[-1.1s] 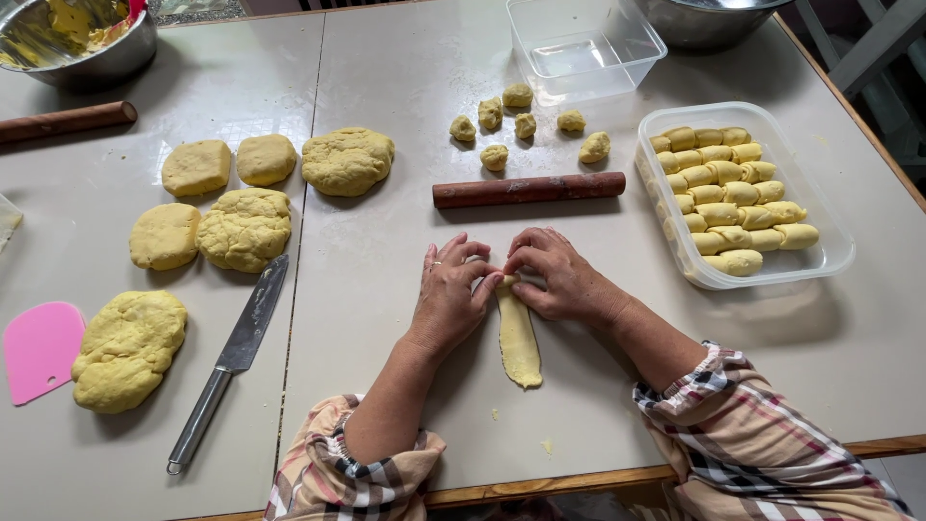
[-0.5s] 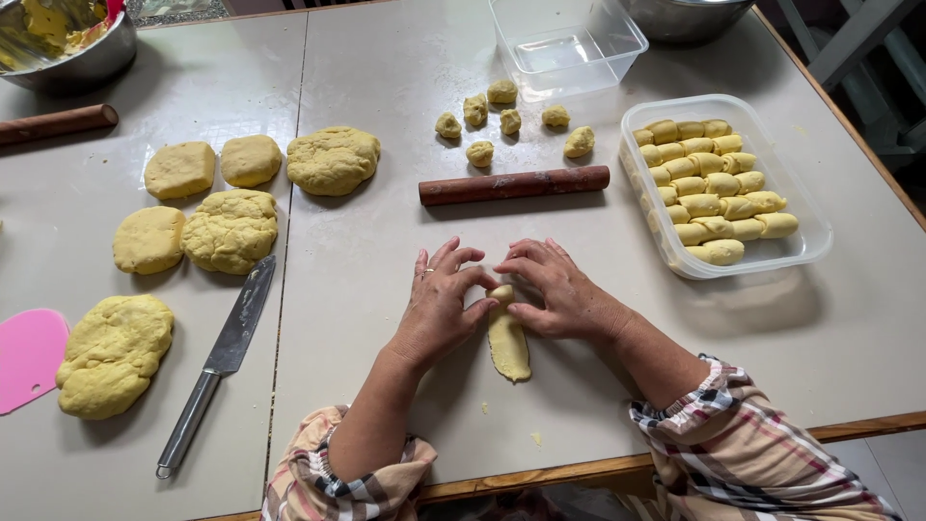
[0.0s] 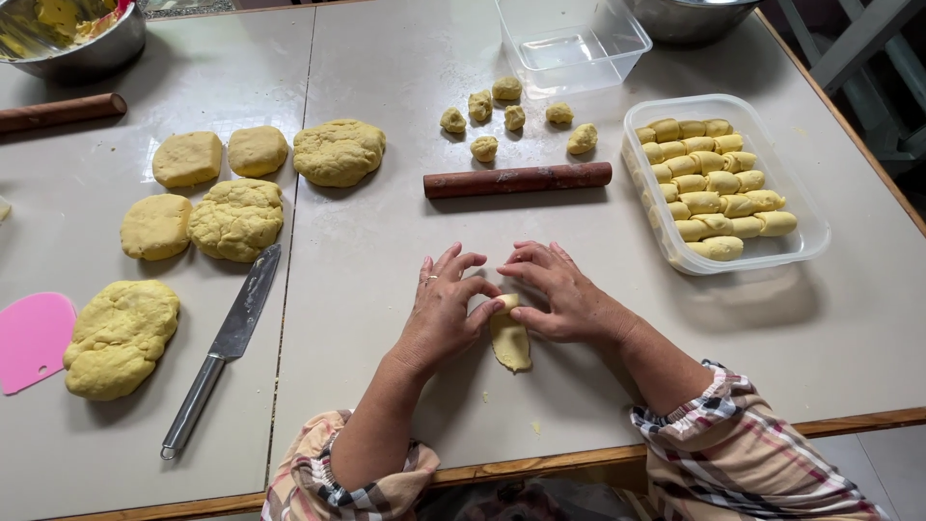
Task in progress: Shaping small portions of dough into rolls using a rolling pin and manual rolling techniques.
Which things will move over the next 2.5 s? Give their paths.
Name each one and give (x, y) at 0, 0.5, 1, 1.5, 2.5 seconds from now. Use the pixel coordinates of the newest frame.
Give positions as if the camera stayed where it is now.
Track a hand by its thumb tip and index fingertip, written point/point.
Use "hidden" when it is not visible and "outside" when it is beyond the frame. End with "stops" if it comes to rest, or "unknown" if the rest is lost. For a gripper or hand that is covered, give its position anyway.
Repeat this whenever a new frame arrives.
small piece of yellow dough: (511, 331) (513, 340) (511, 347) (522, 375) (753, 243)
left hand: (503, 306)/(497, 299) (510, 331)/(502, 318) (514, 363)/(505, 340) (515, 392)/(513, 364) (511, 379)/(465, 315)
right hand: (509, 312)/(502, 281) (512, 338)/(510, 309) (517, 369)/(509, 332) (528, 401)/(516, 357) (770, 238)/(768, 238)

